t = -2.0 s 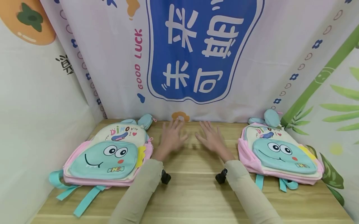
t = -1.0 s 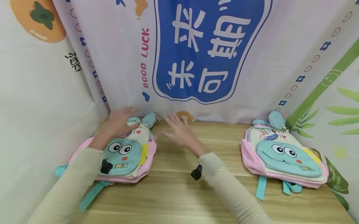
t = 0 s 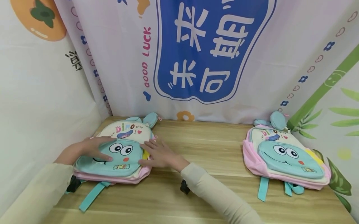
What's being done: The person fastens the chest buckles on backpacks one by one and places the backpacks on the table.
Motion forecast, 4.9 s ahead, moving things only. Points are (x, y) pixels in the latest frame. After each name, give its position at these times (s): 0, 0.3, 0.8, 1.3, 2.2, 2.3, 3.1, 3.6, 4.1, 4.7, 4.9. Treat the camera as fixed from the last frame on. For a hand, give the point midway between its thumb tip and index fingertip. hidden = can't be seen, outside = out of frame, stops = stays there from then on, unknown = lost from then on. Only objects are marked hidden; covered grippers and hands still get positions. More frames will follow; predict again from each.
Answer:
pink and teal dinosaur backpack: (117, 152) (120, 153) (141, 154) (166, 155) (183, 152) (184, 152) (182, 152) (184, 152) (190, 148) (200, 141) (203, 138)
left hand: (111, 149) (115, 149) (133, 153) (155, 154) (172, 150) (170, 148) (151, 148) (152, 150) (157, 152) (174, 155) (178, 156)
right hand: (135, 152) (141, 153) (164, 151) (185, 150) (203, 149) (203, 149) (210, 151) (212, 155) (216, 144) (220, 126) (218, 124)

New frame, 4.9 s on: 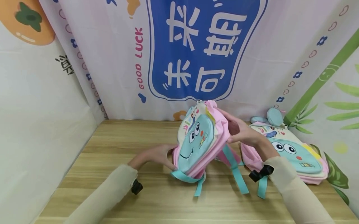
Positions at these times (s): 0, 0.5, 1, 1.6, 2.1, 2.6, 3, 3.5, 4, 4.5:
pink and teal dinosaur backpack: (200, 139) (199, 137) (194, 137) (187, 138) (184, 138) (184, 138) (180, 137) (174, 136) (168, 135) (166, 136)
left hand: (176, 158) (180, 157) (178, 152) (167, 113) (171, 115) (169, 118) (163, 118) (153, 117) (144, 118) (139, 120)
right hand: (214, 123) (202, 117) (189, 116) (177, 115) (173, 115) (174, 117) (181, 121) (193, 134) (193, 151) (190, 158)

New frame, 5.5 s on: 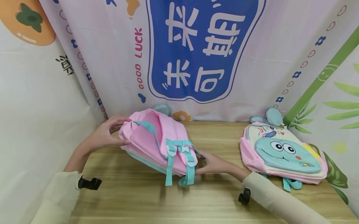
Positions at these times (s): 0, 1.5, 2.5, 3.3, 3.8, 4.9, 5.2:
pink and teal dinosaur backpack: (159, 142) (169, 149) hidden (168, 149) hidden (170, 149) (171, 149)
left hand: (126, 131) (136, 154) unknown
right hand: (186, 158) (195, 158) unknown

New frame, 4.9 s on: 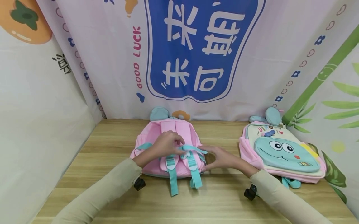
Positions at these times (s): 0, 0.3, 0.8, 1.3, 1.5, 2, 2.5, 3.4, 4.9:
left hand: (180, 150) (179, 150) (176, 151) (169, 151) (167, 152) (166, 151) (167, 151) (167, 150) (168, 147)

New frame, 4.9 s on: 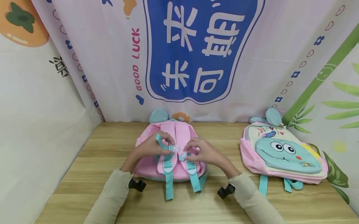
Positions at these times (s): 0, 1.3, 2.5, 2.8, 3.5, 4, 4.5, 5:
right hand: (180, 155) (173, 160) (178, 154) stops

